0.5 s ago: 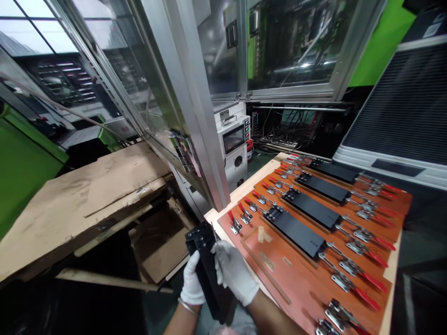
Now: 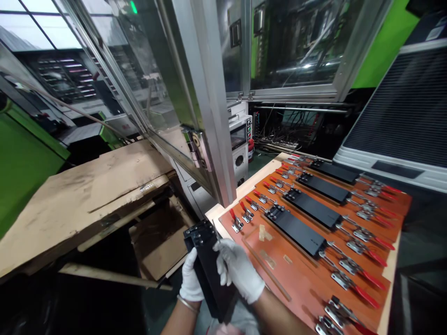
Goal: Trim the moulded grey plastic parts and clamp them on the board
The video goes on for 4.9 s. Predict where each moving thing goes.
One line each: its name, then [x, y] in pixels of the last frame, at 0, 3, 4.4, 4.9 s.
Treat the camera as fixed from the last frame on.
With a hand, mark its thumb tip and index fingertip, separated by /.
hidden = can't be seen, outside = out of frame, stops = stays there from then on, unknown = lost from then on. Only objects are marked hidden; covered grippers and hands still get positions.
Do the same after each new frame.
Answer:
dark grey moulded plastic part: [210, 271] [210, 276] hidden [197, 253]
thin metal trimming tool: [217, 238] [218, 240] [197, 268] [212, 263]
left hand: [200, 247]/[213, 259] [199, 258]/[212, 257] unknown
right hand: [213, 246]/[211, 256] [222, 241]/[216, 253] [203, 269]/[204, 281] [220, 273]/[217, 285]

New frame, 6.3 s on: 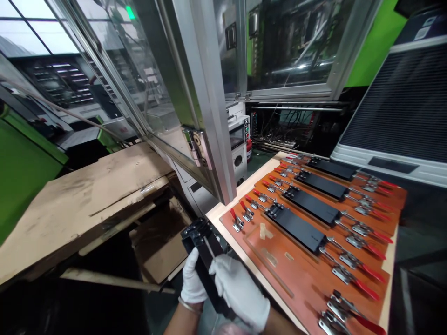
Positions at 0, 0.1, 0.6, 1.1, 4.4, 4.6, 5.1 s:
dark grey moulded plastic part: [208, 254] [209, 253] [216, 273] [222, 280] [217, 268] [201, 259] [185, 244]
thin metal trimming tool: [211, 250] [204, 268] [226, 235] [233, 230] [230, 241] [234, 236] [225, 257]
right hand: [213, 265]/[212, 279] [211, 271]/[211, 285] [214, 244]/[221, 246] [223, 237]/[229, 241] [238, 238]/[233, 249] [244, 244]/[236, 250] [240, 270]/[229, 269]

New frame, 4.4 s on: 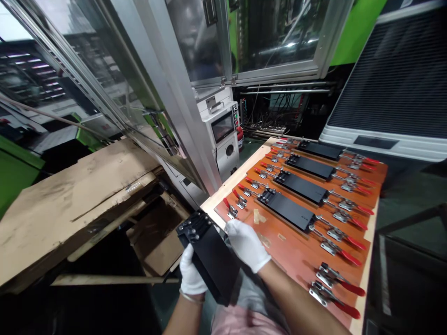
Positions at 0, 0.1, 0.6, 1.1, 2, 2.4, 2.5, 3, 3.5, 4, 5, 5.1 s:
dark grey moulded plastic part: [210, 257] [194, 250] [175, 238] [158, 245] [153, 247] [155, 247] [155, 247] [169, 250] [182, 253] [180, 257] [192, 252] [193, 252]
thin metal trimming tool: [222, 230] [226, 224] [218, 246] [201, 255] [190, 273] [190, 275] [190, 275] [188, 273] [213, 262] [209, 295] [201, 280] [204, 291]
left hand: [193, 243]/[204, 234] [169, 236]/[184, 221] [139, 228]/[163, 202] [116, 241]/[148, 208] [108, 249]/[141, 214] stops
right hand: [230, 226]/[226, 237] [236, 231]/[229, 237] [232, 256]/[222, 256] [215, 258]/[210, 263] [210, 273]/[202, 279] [210, 285]/[198, 289] [209, 284]/[198, 289] [205, 286]/[195, 285] [234, 263]/[220, 265] [230, 285]/[223, 300] [228, 277]/[216, 288] [230, 282]/[222, 295]

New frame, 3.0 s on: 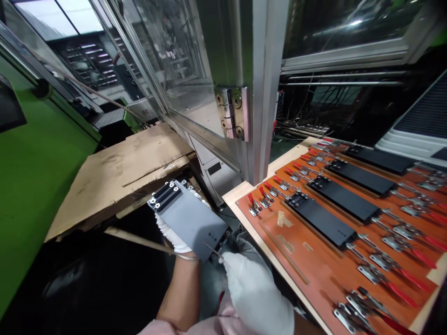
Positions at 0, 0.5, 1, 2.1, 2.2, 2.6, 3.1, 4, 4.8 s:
dark grey moulded plastic part: [199, 227] [210, 233] [208, 236] [218, 235] [219, 234] [219, 234] [218, 234] [180, 229] [182, 229]
thin metal trimming tool: [215, 252] [239, 249] [233, 276] [227, 262] [228, 272] [226, 258] [234, 273] [236, 250] [237, 253]
right hand: [232, 268]/[220, 264] [261, 255]/[246, 254] [255, 274]/[247, 285] [254, 267]/[240, 272] [255, 271]/[245, 281] [257, 267]/[237, 269] [262, 274]/[247, 284] [260, 262]/[246, 265] [262, 267]/[250, 274]

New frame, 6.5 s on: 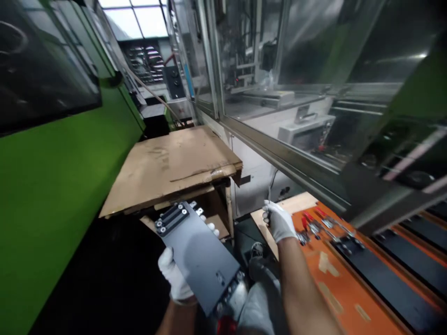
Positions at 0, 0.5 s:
dark grey moulded plastic part: [200, 258] [249, 274]
thin metal trimming tool: [268, 200] [275, 224]
left hand: [166, 246]/[194, 221] [238, 259]/[243, 252]
right hand: [261, 198]/[257, 206] [260, 231]/[262, 230]

